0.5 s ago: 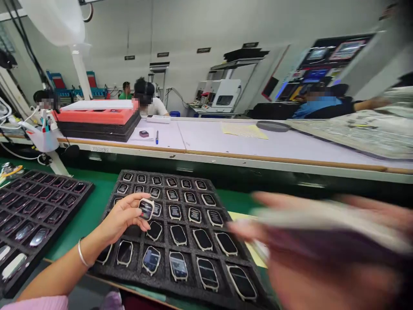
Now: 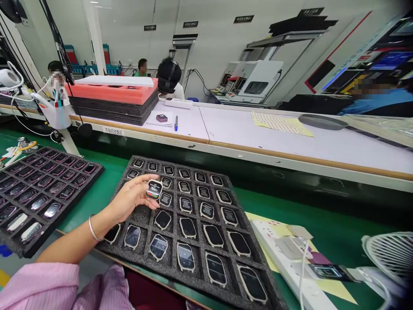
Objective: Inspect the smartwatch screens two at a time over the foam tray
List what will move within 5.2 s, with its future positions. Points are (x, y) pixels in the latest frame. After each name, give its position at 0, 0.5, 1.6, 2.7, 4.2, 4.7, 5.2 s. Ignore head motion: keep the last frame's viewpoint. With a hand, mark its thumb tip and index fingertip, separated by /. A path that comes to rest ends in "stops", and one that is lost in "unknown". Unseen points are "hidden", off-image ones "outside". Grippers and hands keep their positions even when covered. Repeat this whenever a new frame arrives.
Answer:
silver smartwatch: (154, 189) (143, 190) (125, 205) (122, 199) stops
silver smartwatch: hidden (190, 202) (138, 209) hidden (147, 200) hidden hidden
silver smartwatch: (163, 220) (163, 220) hidden (182, 195) (108, 178) (174, 173) (169, 179)
silver smartwatch: (188, 227) (188, 227) (188, 227) (193, 201) hidden (191, 176) (186, 184)
left hand: (151, 185)/(157, 178) (141, 185)/(145, 179) (122, 211)/(127, 192) (192, 212)/(189, 197) (116, 180)/(109, 172) (179, 179)/(179, 168) (176, 184)/(173, 173)

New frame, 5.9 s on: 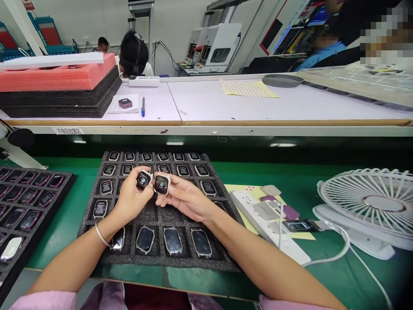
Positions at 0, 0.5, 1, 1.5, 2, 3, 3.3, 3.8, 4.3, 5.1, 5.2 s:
silver smartwatch: (143, 180) (144, 181) (144, 182) (144, 182) (145, 182) (149, 179) (152, 179) (153, 183) (154, 183) stops
silver smartwatch: (161, 183) (163, 184) (163, 185) (163, 185) (163, 185) (170, 178) (169, 180) (170, 182) stops
left hand: (151, 185)/(149, 171) (151, 186)/(150, 171) (152, 187)/(150, 172) (152, 186)/(150, 171) (154, 186)/(151, 172) (151, 174)/(148, 165) (154, 180)/(151, 168) (154, 186)/(152, 174) (158, 185)/(153, 174) (156, 181)/(156, 176) (156, 183)/(156, 175)
right hand: (168, 188)/(155, 175) (168, 188)/(155, 175) (168, 189)/(155, 175) (169, 190)/(155, 175) (168, 189)/(156, 176) (174, 175)/(166, 169) (171, 182)/(166, 170) (169, 185)/(165, 173) (168, 188)/(165, 173) (170, 179)/(167, 174) (169, 182)/(166, 174)

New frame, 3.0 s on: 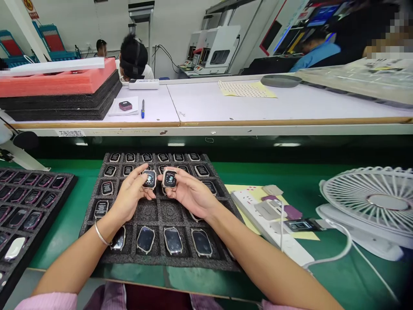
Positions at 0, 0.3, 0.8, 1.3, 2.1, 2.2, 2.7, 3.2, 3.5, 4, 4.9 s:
silver smartwatch: (149, 179) (151, 180) (153, 183) (154, 183) (156, 185) (156, 185) (155, 184) (155, 184) (154, 182) (151, 177) (145, 168)
silver smartwatch: (170, 178) (168, 180) (170, 182) (171, 182) (173, 183) (173, 183) (171, 183) (171, 183) (170, 181) (166, 197) (167, 172)
left hand: (151, 174)/(148, 165) (153, 180)/(151, 169) (154, 186)/(152, 174) (157, 185)/(153, 174) (156, 181)/(156, 176) (156, 183)/(156, 176) (156, 185)/(156, 176) (159, 186)/(155, 175) (158, 187)/(155, 172) unknown
right hand: (173, 175)/(166, 169) (170, 181)/(166, 170) (168, 185)/(165, 173) (167, 187)/(165, 173) (170, 179)/(166, 174) (168, 182)/(166, 174) (167, 188)/(165, 174) (167, 184)/(165, 175) (169, 190)/(165, 173) (169, 220)/(162, 183) (169, 161)/(165, 161)

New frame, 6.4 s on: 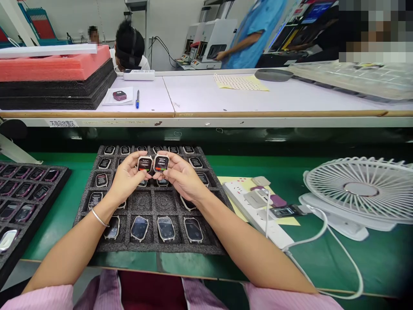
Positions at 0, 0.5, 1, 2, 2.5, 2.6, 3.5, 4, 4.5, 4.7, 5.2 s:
silver smartwatch: (145, 164) (144, 164) (144, 164) (147, 166) (148, 168) (148, 168) (143, 153) (129, 6) outside (138, 110) (140, 166)
silver smartwatch: (161, 163) (161, 163) (160, 164) (162, 164) (163, 166) (163, 166) (162, 152) outside outside (170, 104) (156, 166)
left hand: (150, 172)/(147, 154) (148, 175)/(147, 154) (149, 175)/(146, 154) (148, 173)/(148, 155) (148, 172)/(150, 157) (148, 173)/(150, 156) (140, 154)/(143, 137) (147, 41)/outside (156, 16)/outside (153, 129)/(142, 81) (147, 171)/(144, 155)
right hand: (162, 174)/(158, 154) (161, 174)/(158, 154) (161, 174)/(157, 155) (160, 173)/(159, 156) (159, 172)/(159, 158) (160, 173)/(159, 158) (166, 142)/(159, 138) (176, 28)/outside outside (170, 126)/(162, 81) (157, 170)/(151, 156)

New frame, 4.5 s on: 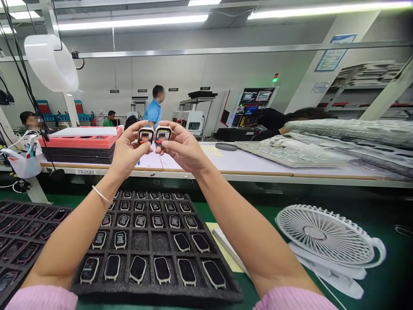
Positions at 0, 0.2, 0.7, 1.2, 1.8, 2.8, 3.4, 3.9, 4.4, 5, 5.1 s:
silver smartwatch: (146, 136) (145, 169) (142, 204) (145, 207) (145, 208) (145, 212) (145, 211) (146, 211) (146, 211) (144, 208) (146, 213)
silver smartwatch: (163, 135) (160, 168) (154, 205) (156, 208) (156, 209) stops
left hand: (153, 145)/(149, 124) (152, 179)/(147, 157) (148, 208)/(145, 197) (148, 210)/(147, 200) (146, 212)/(146, 201) (146, 210)/(147, 204) (145, 208)/(147, 204) (145, 209)/(147, 205) (146, 208)/(147, 205) (150, 218)/(145, 202) (149, 226)/(147, 210)
right hand: (161, 145)/(159, 126) (160, 178)/(156, 158) (155, 208)/(151, 198) (155, 211)/(153, 201) (156, 215)/(153, 202) (155, 214)/(152, 205) (155, 214)/(152, 205) (154, 212)/(153, 206) (153, 212)/(153, 206) (157, 219)/(153, 199) (158, 223)/(153, 204)

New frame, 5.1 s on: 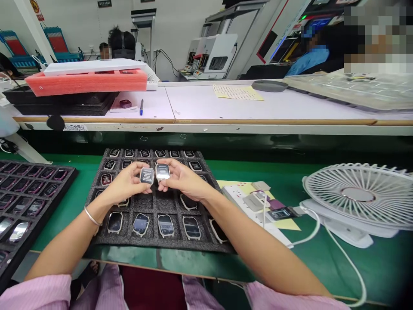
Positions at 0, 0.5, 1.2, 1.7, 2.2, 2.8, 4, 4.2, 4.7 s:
silver smartwatch: (147, 176) (143, 200) stops
silver smartwatch: (163, 171) (165, 200) stops
silver smartwatch: (188, 202) (192, 204) (197, 207) (142, 164) (138, 170) (138, 174) stops
silver smartwatch: hidden hidden (209, 202) (172, 169) (155, 171) (154, 175) stops
left hand: (151, 189)/(149, 171) (148, 205)/(147, 187) (194, 208)/(194, 204) (154, 165)/(150, 160) (144, 176)/(144, 163) stops
right hand: (162, 185)/(157, 165) (176, 197)/(170, 179) (208, 202)/(210, 203) (172, 167)/(167, 161) (157, 173)/(152, 163) (158, 177)/(149, 168) stops

